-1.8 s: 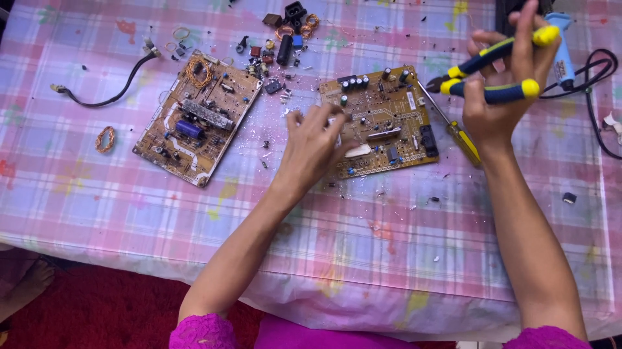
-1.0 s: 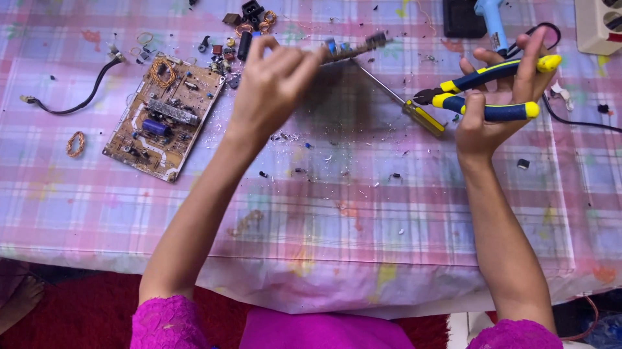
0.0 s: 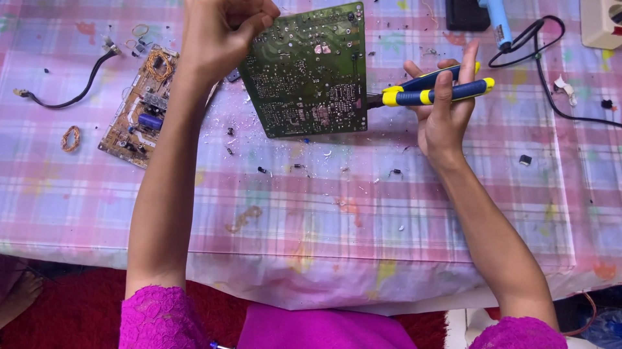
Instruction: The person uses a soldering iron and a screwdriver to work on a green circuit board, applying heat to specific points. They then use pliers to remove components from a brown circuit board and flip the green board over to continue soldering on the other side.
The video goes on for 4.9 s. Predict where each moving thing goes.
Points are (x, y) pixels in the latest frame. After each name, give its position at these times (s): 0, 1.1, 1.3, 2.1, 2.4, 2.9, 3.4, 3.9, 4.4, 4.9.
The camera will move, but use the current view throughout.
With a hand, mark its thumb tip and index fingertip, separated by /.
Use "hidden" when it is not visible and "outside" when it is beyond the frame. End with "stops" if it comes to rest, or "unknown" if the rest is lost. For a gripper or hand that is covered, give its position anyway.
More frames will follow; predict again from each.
green circuit board with brown component side: (306, 73) (304, 87) stops
yellow and navy cutting pliers: (428, 90) (387, 46) (310, 54) (227, 87) (246, 45) (224, 43) stops
yellow-handled screwdriver: (408, 100) (408, 100) (408, 100) (410, 104) (431, 93) (366, 97) (264, 108) (194, 95) (233, 112) (255, 85)
light blue soldering iron: (496, 14) (496, 14) (496, 14) (496, 14) (496, 14) (496, 14) (496, 14) (496, 14) (496, 14) outside
left hand: (272, 20)/(276, 15) (361, 130)/(355, 27) (351, 98)/(320, 12) (243, 52)/(228, 35) (268, 55)/(235, 38) (374, 89)/(388, 72) (253, 92)/(257, 74) (210, 98)/(192, 75) (240, 116)/(226, 99) (259, 83)/(245, 63)
right hand: (447, 72)/(477, 44) (361, 82)/(428, 20) (320, 91)/(337, 1) (437, 125)/(436, 106) (463, 109)/(470, 94) (385, 123)/(411, 86) (407, 174)/(396, 165) (448, 154)/(445, 149) (360, 132)/(361, 110) (481, 8)/outside

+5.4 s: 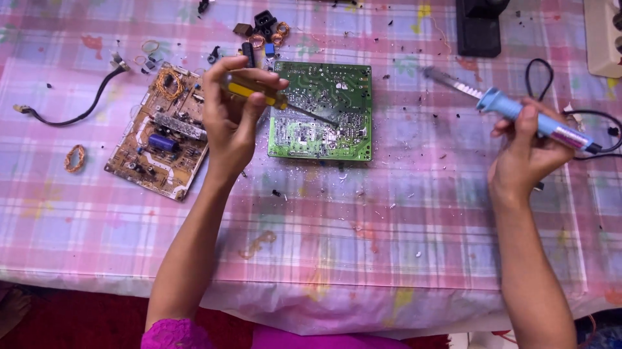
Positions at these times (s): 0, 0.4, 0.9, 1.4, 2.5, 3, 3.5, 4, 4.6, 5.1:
yellow-handled screwdriver: (278, 102) (294, 127) stops
light blue soldering iron: (505, 105) (468, 138) (458, 137) (455, 138) (453, 138) (456, 138) (457, 137) (458, 137) (444, 106) (412, 94)
left hand: (259, 91)/(245, 63) (275, 118)/(266, 97) (276, 119)/(267, 98) (277, 120)/(266, 99) (277, 120)/(266, 99) (280, 121)/(267, 102) (280, 122)/(267, 103) (280, 121)/(267, 103) (281, 122)/(270, 104) (283, 126)/(269, 106)
right hand: (529, 105)/(527, 107) (496, 126)/(488, 137) (490, 127)/(482, 136) (486, 127)/(477, 136) (482, 128)/(476, 138) (486, 127)/(480, 135) (487, 126)/(480, 134) (489, 126)/(482, 135) (463, 80)/(466, 88) (422, 88)/(425, 77)

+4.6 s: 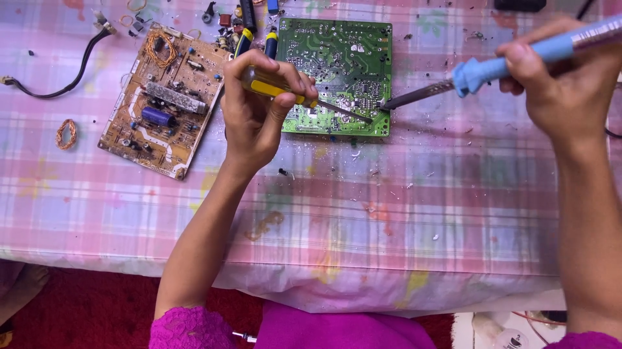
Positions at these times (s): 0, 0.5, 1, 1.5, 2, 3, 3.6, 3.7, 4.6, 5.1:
light blue soldering iron: (484, 72) (453, 55) (469, 68) (495, 95) (494, 96) (497, 95) (495, 95) (495, 95) (449, 56) (448, 61)
right hand: (508, 39)/(509, 49) (458, 48)/(463, 35) (475, 50)/(485, 41) (535, 74)/(529, 88) (532, 78)/(529, 87) (537, 76)/(537, 87) (535, 76)/(536, 87) (536, 75)/(535, 87) (451, 43)/(460, 35) (449, 54)/(456, 43)

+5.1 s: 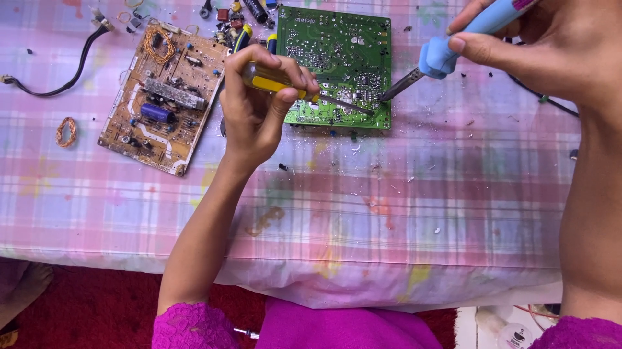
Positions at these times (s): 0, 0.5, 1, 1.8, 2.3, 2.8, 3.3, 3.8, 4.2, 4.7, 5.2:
light blue soldering iron: (449, 48) (448, 41) (449, 43) (493, 95) (489, 97) (483, 108) (456, 160) (455, 156) (459, 153) (463, 149) (480, 117)
right hand: (450, 42)/(457, 30) (448, 25)/(458, 18) (452, 22)/(462, 20) (528, 78)/(527, 88) (524, 80)/(524, 89) (512, 96)/(513, 102) (466, 176)/(473, 167) (465, 172)/(474, 163) (472, 171)/(481, 160) (476, 164)/(487, 155) (503, 110)/(506, 110)

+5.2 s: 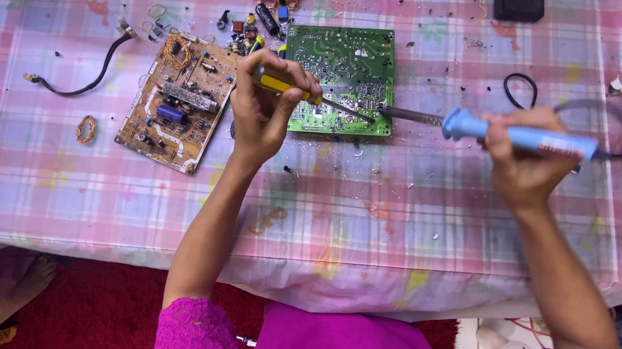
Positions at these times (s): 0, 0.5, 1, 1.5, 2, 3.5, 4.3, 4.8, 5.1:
yellow-handled screwdriver: (315, 98) (313, 99) (313, 97) (315, 97) (317, 102) (290, 93) (287, 106) (280, 95) (286, 100)
light blue soldering iron: (476, 127) (428, 51) (426, 50) (427, 51) (431, 56) (416, 53) (459, 60) (556, 94) (538, 108)
left hand: (298, 88)/(284, 68) (297, 90)/(282, 69) (296, 87)/(284, 68) (294, 86)/(283, 67) (298, 91)/(286, 72) (303, 115)/(300, 115) (307, 125)/(323, 141) (326, 117)/(320, 120) (324, 126)/(323, 130)
right hand: (497, 120)/(500, 120) (433, 44)/(434, 33) (432, 43)/(427, 31) (428, 43)/(430, 33) (436, 45)/(438, 38) (414, 49)/(411, 39) (462, 40)/(468, 36) (598, 90)/(597, 94) (577, 102)/(570, 105)

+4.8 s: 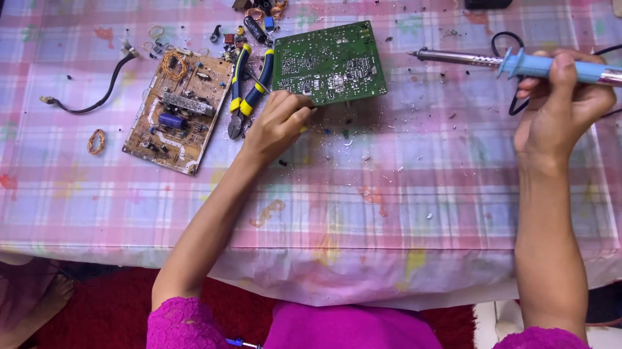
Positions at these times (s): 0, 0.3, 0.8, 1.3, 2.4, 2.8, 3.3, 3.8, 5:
green circuit board with brown component side: (328, 65) (331, 69) (328, 73) (326, 74) (353, 26) (344, 35) (325, 9) stops
yellow-handled screwdriver: (267, 91) (273, 95) (280, 104) (280, 105) (281, 42) (275, 2) outside (212, 16) outside
light blue soldering iron: (525, 65) (509, 79) (470, 87) (461, 88) (554, 39) outside outside outside outside
left hand: (312, 109)/(306, 111) (311, 117)/(310, 120) (310, 122)/(313, 132) (308, 122)/(313, 134) (323, 28)/(297, 15) (315, 32)/(291, 16) outside outside outside
right hand: (561, 55)/(562, 61) (542, 68)/(539, 73) (496, 76)/(497, 81) (487, 76)/(489, 80) (587, 39)/(578, 38) outside outside outside outside

